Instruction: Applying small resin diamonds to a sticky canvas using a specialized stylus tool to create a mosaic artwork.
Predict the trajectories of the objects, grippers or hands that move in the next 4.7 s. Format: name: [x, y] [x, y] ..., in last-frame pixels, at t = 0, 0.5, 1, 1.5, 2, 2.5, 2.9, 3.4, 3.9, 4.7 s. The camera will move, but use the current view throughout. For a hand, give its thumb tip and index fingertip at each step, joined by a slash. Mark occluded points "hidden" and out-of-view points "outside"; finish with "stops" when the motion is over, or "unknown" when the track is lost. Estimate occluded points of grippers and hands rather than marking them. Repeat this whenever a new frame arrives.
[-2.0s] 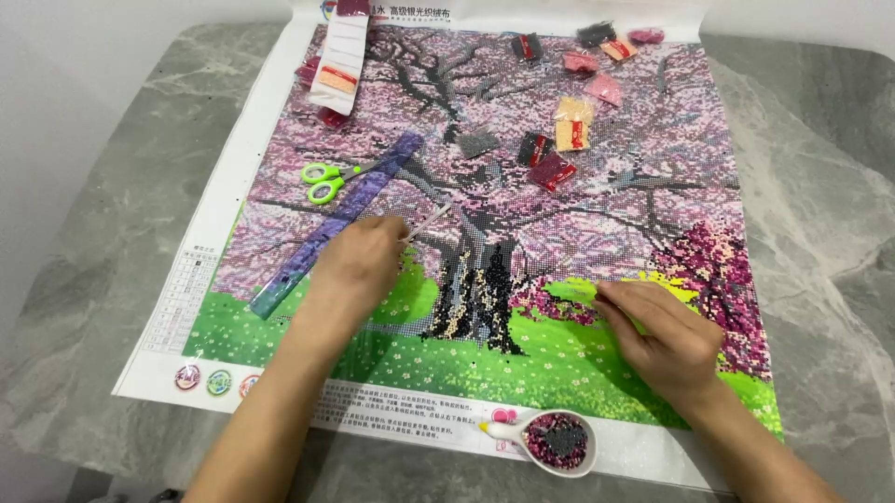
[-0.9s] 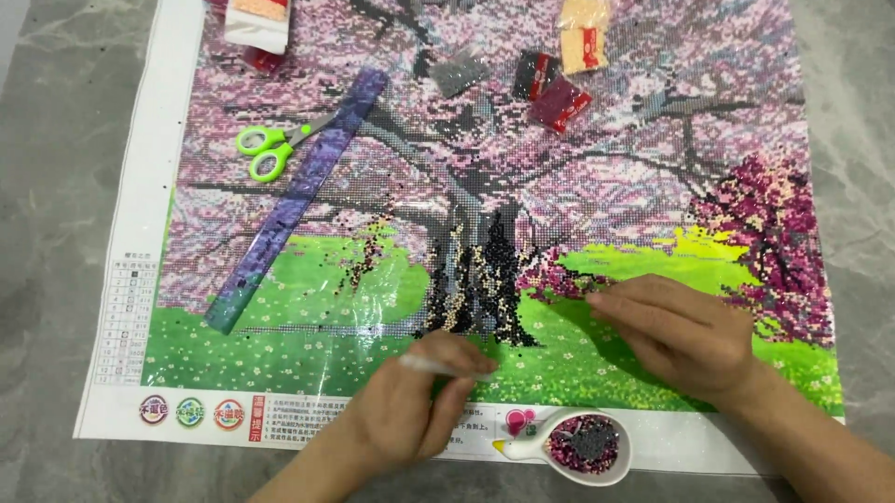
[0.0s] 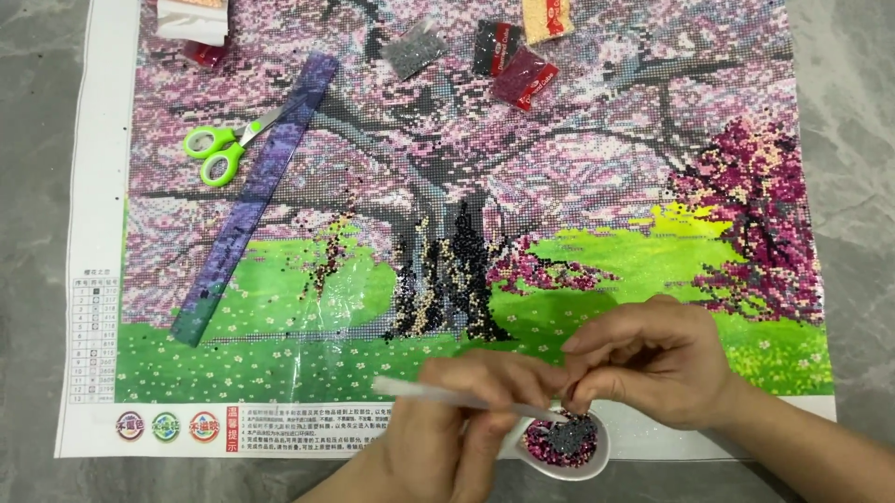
translucent white stylus pen: [471, 401] [399, 389] [410, 387] [397, 375] [377, 339] [394, 332] [405, 329] [417, 330] [428, 336] [417, 330]
left hand: [505, 418]/[510, 402] [416, 382]/[422, 378] [425, 371]/[431, 370] [415, 369]/[428, 372] [413, 339]/[414, 326] [422, 333]/[425, 324] [427, 326]/[429, 317] [436, 323]/[441, 317] [444, 321]/[450, 316] [437, 320]/[442, 314]
right hand: [577, 394]/[568, 350] [583, 329]/[582, 282] [579, 322]/[574, 274] [577, 323]/[572, 272] [559, 334]/[556, 300] [546, 332]/[509, 341] [527, 341]/[498, 332] [530, 341]/[496, 330] [529, 340]/[497, 329] [540, 331]/[499, 329]

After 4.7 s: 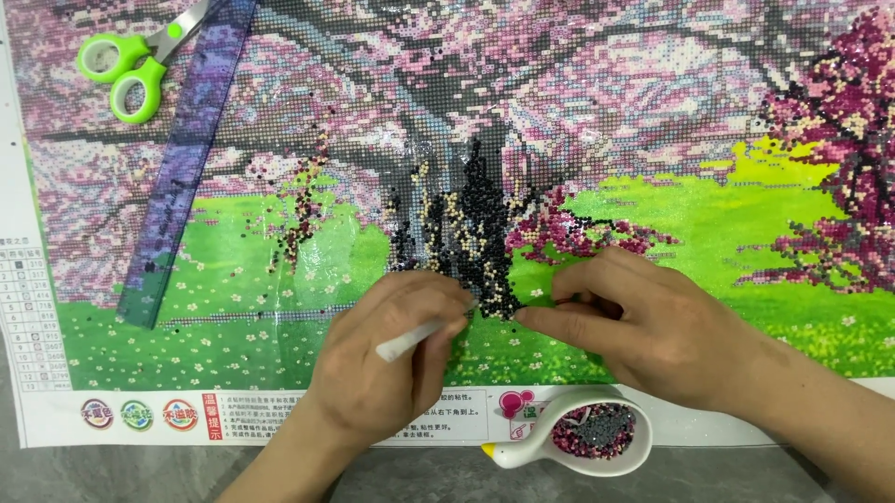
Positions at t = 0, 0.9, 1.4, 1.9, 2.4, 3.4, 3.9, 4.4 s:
translucent white stylus pen: [422, 333] [476, 376] [458, 374] [346, 313] [384, 284] [403, 284] [274, 297] [410, 254]
left hand: [448, 319]/[454, 309] [496, 350]/[499, 346] [490, 351]/[497, 348] [405, 307]/[391, 297] [400, 300]/[405, 276] [439, 279]/[441, 262] [377, 285]/[345, 263] [446, 255]/[447, 235]
right hand: [572, 311]/[523, 313] [577, 313]/[530, 306] [579, 311]/[531, 304] stops

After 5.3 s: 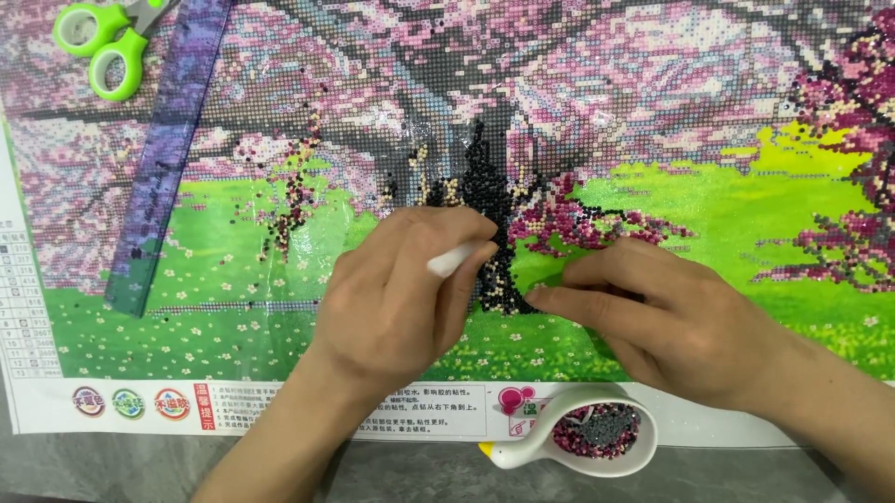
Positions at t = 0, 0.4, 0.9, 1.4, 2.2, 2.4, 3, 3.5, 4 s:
translucent white stylus pen: [457, 257] [448, 276] [477, 308] [498, 315] [503, 324] [504, 327] [482, 259] [489, 257] [460, 236]
left hand: [484, 251]/[485, 229] [485, 260]/[482, 238] [517, 332]/[525, 303] [534, 335]/[551, 314] [540, 342]/[558, 323] [549, 353]/[566, 330] [498, 279]/[506, 259] [508, 279]/[513, 263] [502, 267]/[497, 242]
right hand: [586, 304]/[541, 292] [588, 304]/[541, 294] [606, 326]/[581, 261] [611, 339]/[586, 268] [616, 343]/[590, 275] [621, 329]/[592, 269] [607, 314]/[580, 267] [599, 301]/[575, 271] [595, 308]/[574, 276]

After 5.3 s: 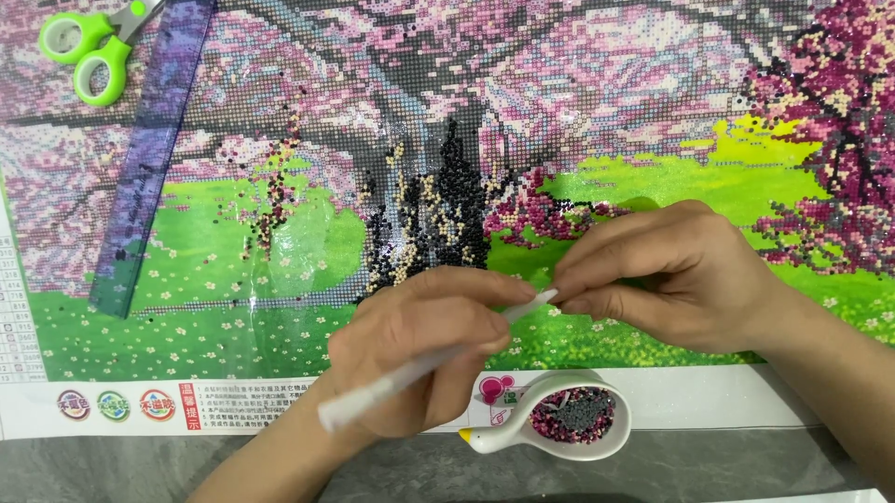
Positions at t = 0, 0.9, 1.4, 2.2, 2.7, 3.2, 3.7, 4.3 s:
translucent white stylus pen: [439, 356] [437, 315] [353, 273] [421, 229] [425, 238] [422, 243] [405, 247] [464, 289]
left hand: [482, 323]/[497, 332] [487, 314]/[484, 297] [425, 272]/[417, 246] [451, 232]/[455, 209] [458, 236]/[458, 213] [454, 235]/[458, 215] [450, 244]/[457, 229] [500, 309]/[518, 292]
right hand: [574, 305]/[553, 293] [571, 307]/[551, 292] [567, 312]/[547, 294] [560, 312]/[542, 296] [560, 312]/[542, 296] [560, 313]/[542, 297] [560, 310]/[543, 289] [577, 334]/[551, 279]

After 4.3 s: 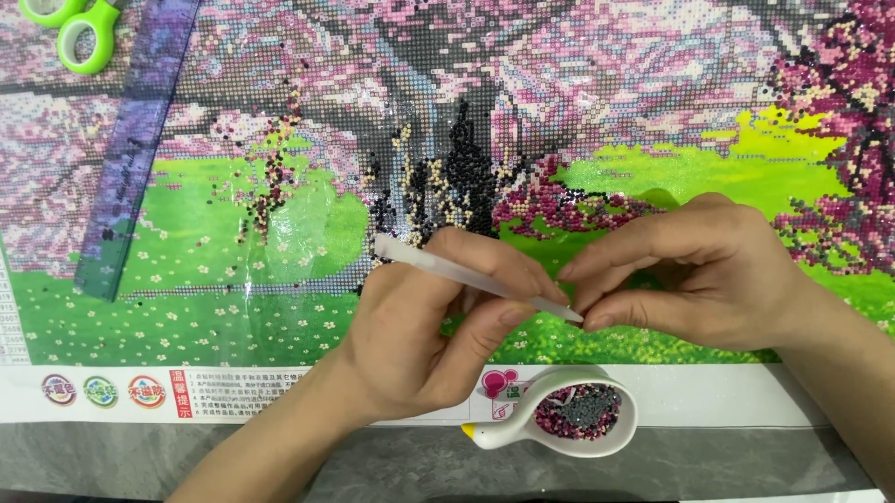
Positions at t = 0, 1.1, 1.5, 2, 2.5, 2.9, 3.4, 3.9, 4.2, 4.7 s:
translucent white stylus pen: [478, 281] [541, 476] [536, 482] [535, 485] [532, 484] [533, 482] [553, 459] [462, 248] [623, 116] [644, 139]
left hand: [517, 302]/[537, 285] [579, 461]/[600, 453] [594, 439]/[600, 449] [595, 435]/[602, 454] [588, 432]/[603, 455] [588, 428]/[603, 452] [588, 484]/[605, 478] [544, 284]/[556, 253] [680, 174]/[676, 168] [668, 186]/[655, 177]
right hand: [591, 329]/[566, 272] [587, 312]/[563, 268] [585, 315]/[560, 271] [581, 314]/[561, 273] [582, 315]/[562, 274] [581, 312]/[561, 272] [596, 309]/[568, 262] [806, 91]/[845, 52] [716, 150]/[746, 86] [684, 157]/[705, 99]

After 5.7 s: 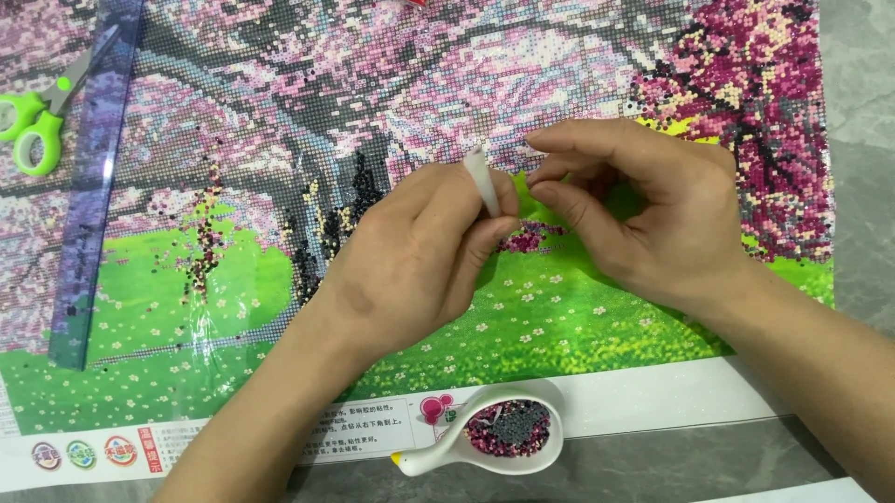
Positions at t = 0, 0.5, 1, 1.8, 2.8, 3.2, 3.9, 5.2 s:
translucent white stylus pen: [484, 186] [478, 180] [473, 169] [390, 164] outside [517, 482] [514, 463] [516, 466]
left hand: [508, 223]/[506, 210] [499, 210]/[501, 205] [497, 202]/[496, 203] [453, 191]/[460, 176] outside/[511, 502] [527, 499]/outside [526, 480]/[520, 494] [525, 485]/[517, 497]
right hand: [543, 183]/[540, 138] [541, 186]/[535, 141] [537, 188]/[534, 140] [541, 236]/[534, 169] [543, 222]/[538, 162] [538, 233]/[530, 177] stops

